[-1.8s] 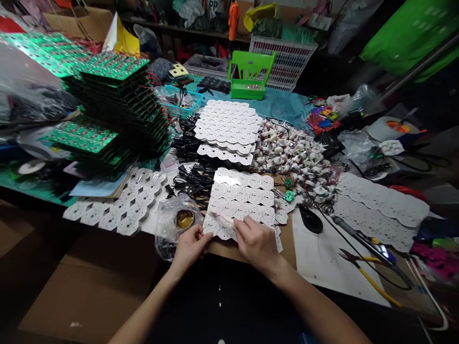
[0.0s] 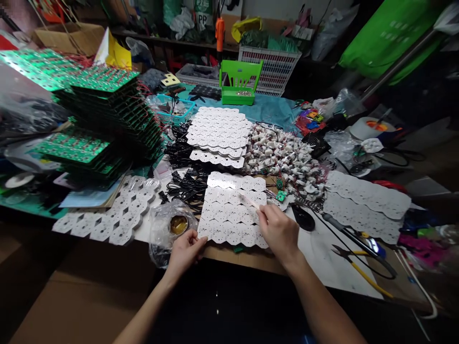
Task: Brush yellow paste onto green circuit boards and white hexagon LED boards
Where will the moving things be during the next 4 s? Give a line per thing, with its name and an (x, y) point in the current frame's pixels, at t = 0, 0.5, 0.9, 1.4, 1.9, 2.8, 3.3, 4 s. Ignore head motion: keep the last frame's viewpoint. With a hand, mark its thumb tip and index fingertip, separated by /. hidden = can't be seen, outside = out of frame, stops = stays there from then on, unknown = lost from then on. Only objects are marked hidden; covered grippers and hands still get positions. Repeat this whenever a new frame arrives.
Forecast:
pink and white toothbrush: (252, 204) (266, 206) (266, 201) (256, 192) (240, 194) (218, 189) (216, 190) (247, 256)
white hexagon LED board panel: (234, 209) (236, 209) (235, 209) (234, 209) (233, 209) (231, 208) (231, 209) (237, 199)
left hand: (207, 236)/(198, 243) (208, 236)/(198, 242) (208, 236)/(197, 242) (208, 236)/(197, 243) (207, 236)/(198, 243) (207, 237)/(198, 243) (207, 236)/(198, 242) (198, 226)/(197, 217)
right hand: (260, 210)/(260, 212) (273, 213)/(272, 214) (273, 209)/(273, 212) (262, 197)/(264, 200) (247, 196)/(248, 199) (224, 192)/(226, 194) (223, 194)/(222, 195) (263, 264)/(261, 261)

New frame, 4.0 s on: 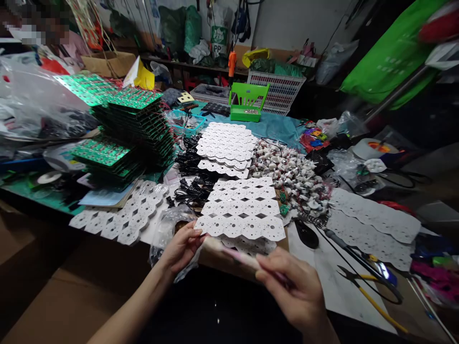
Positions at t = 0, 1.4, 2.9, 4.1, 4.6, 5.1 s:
pink and white toothbrush: (247, 261) (200, 226) (229, 233) (269, 261) (277, 249) (258, 236)
white hexagon LED board panel: (241, 207) (227, 129) (227, 139) stops
white hexagon LED board panel: hidden (231, 207) (236, 212) stops
left hand: (202, 231)/(202, 223) (206, 143)/(199, 142) (206, 234)/(204, 240) stops
right hand: (263, 270)/(260, 266) (211, 230)/(213, 233) (242, 241)/(240, 242) (282, 272)/(278, 270) (286, 260)/(283, 261) (269, 242)/(267, 242)

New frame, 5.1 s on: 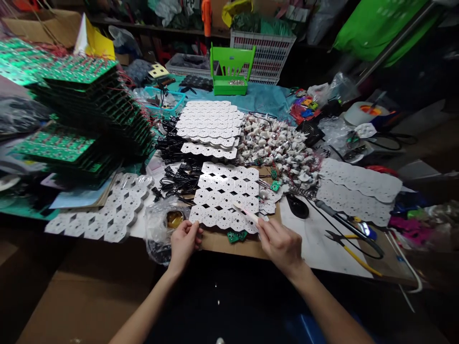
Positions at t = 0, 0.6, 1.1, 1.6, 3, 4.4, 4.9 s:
pink and white toothbrush: (250, 216) (234, 202) (219, 202) (214, 191) (247, 197) (254, 177) (239, 177)
right hand: (261, 220)/(259, 219) (243, 211)/(244, 215) (226, 207)/(227, 210) (221, 194)/(223, 198) (254, 200)/(254, 203) (260, 184)/(262, 186) (245, 182)/(247, 185)

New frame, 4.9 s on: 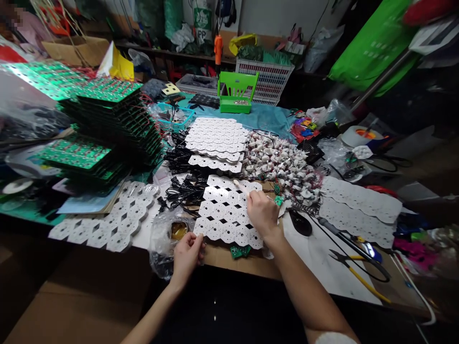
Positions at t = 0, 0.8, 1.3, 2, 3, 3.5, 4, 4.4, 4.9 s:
pink and white toothbrush: (244, 190) (225, 183) (225, 190) (292, 264) (195, 230) (219, 240) (234, 241) (244, 239) (256, 240)
white hexagon LED board panel: (229, 211) (229, 211) (230, 210) (246, 228) (215, 133) stops
left hand: (204, 233)/(199, 241) (204, 234)/(200, 242) (204, 236)/(200, 245) (198, 247)/(188, 256) (185, 161)/(181, 159) (206, 242)/(203, 243) (206, 240)/(201, 245) (208, 239)/(203, 245) (208, 237)/(203, 244)
right hand: (250, 196)/(251, 198) (230, 189)/(232, 191) (230, 193)/(231, 195) (306, 273)/(301, 267) (207, 233)/(209, 237) (228, 243)/(227, 244) (244, 245)/(242, 244) (255, 246)/(251, 242) (268, 248)/(265, 247)

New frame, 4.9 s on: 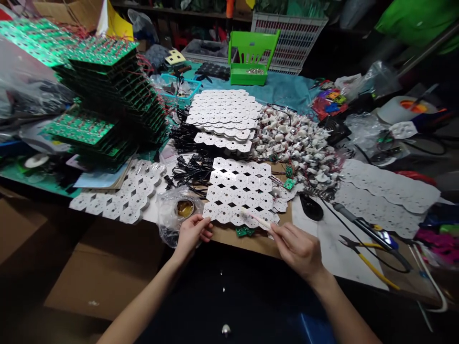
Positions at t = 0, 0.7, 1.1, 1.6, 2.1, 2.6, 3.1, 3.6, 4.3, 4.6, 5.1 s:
pink and white toothbrush: (261, 222) (281, 239) (281, 221) (260, 209) (246, 201) (228, 200) (224, 189) (235, 190) (250, 184) (258, 192) (270, 192)
right hand: (273, 230)/(270, 228) (297, 251)/(291, 248) (290, 227)/(287, 228) (272, 217)/(270, 217) (256, 210)/(256, 215) (238, 205)/(239, 209) (231, 191)/(233, 196) (242, 193)/(244, 200) (259, 192)/(260, 196) (267, 199)/(267, 203) (279, 201)/(278, 205)

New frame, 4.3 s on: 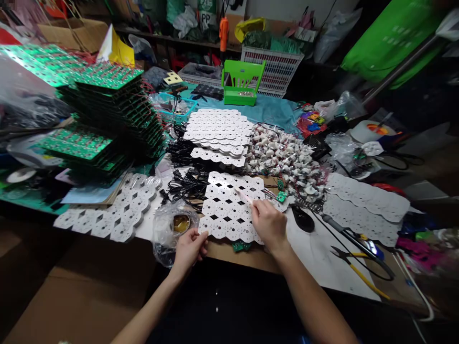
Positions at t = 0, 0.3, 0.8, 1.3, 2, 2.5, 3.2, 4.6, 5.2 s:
pink and white toothbrush: (246, 198) (254, 205) (264, 205) (260, 185) (239, 183) (224, 182) (290, 189) (217, 239) (244, 187)
white hexagon LED board panel: (232, 206) (233, 206) (234, 205) (234, 207) (230, 207) (231, 208) (237, 218) (206, 129) (206, 129)
clear plastic bag: (173, 231) (173, 231) (173, 231) (173, 231) (173, 231) (173, 231) (173, 231) (175, 243) (169, 228)
small round tin of yellow paste: (181, 224) (181, 224) (181, 224) (181, 224) (181, 224) (181, 224) (181, 224) (181, 224) (166, 254)
left hand: (209, 230)/(203, 238) (210, 230)/(203, 237) (210, 230)/(203, 237) (210, 230)/(203, 238) (209, 230)/(203, 238) (209, 230)/(203, 237) (201, 235)/(196, 238) (164, 203)/(165, 186) (30, 224)/(80, 188)
right hand: (254, 205)/(255, 209) (262, 212)/(262, 216) (273, 214)/(273, 218) (265, 195)/(265, 197) (245, 192)/(246, 194) (229, 188)/(231, 189) (295, 210)/(299, 205) (214, 253)/(211, 239) (227, 207)/(225, 205)

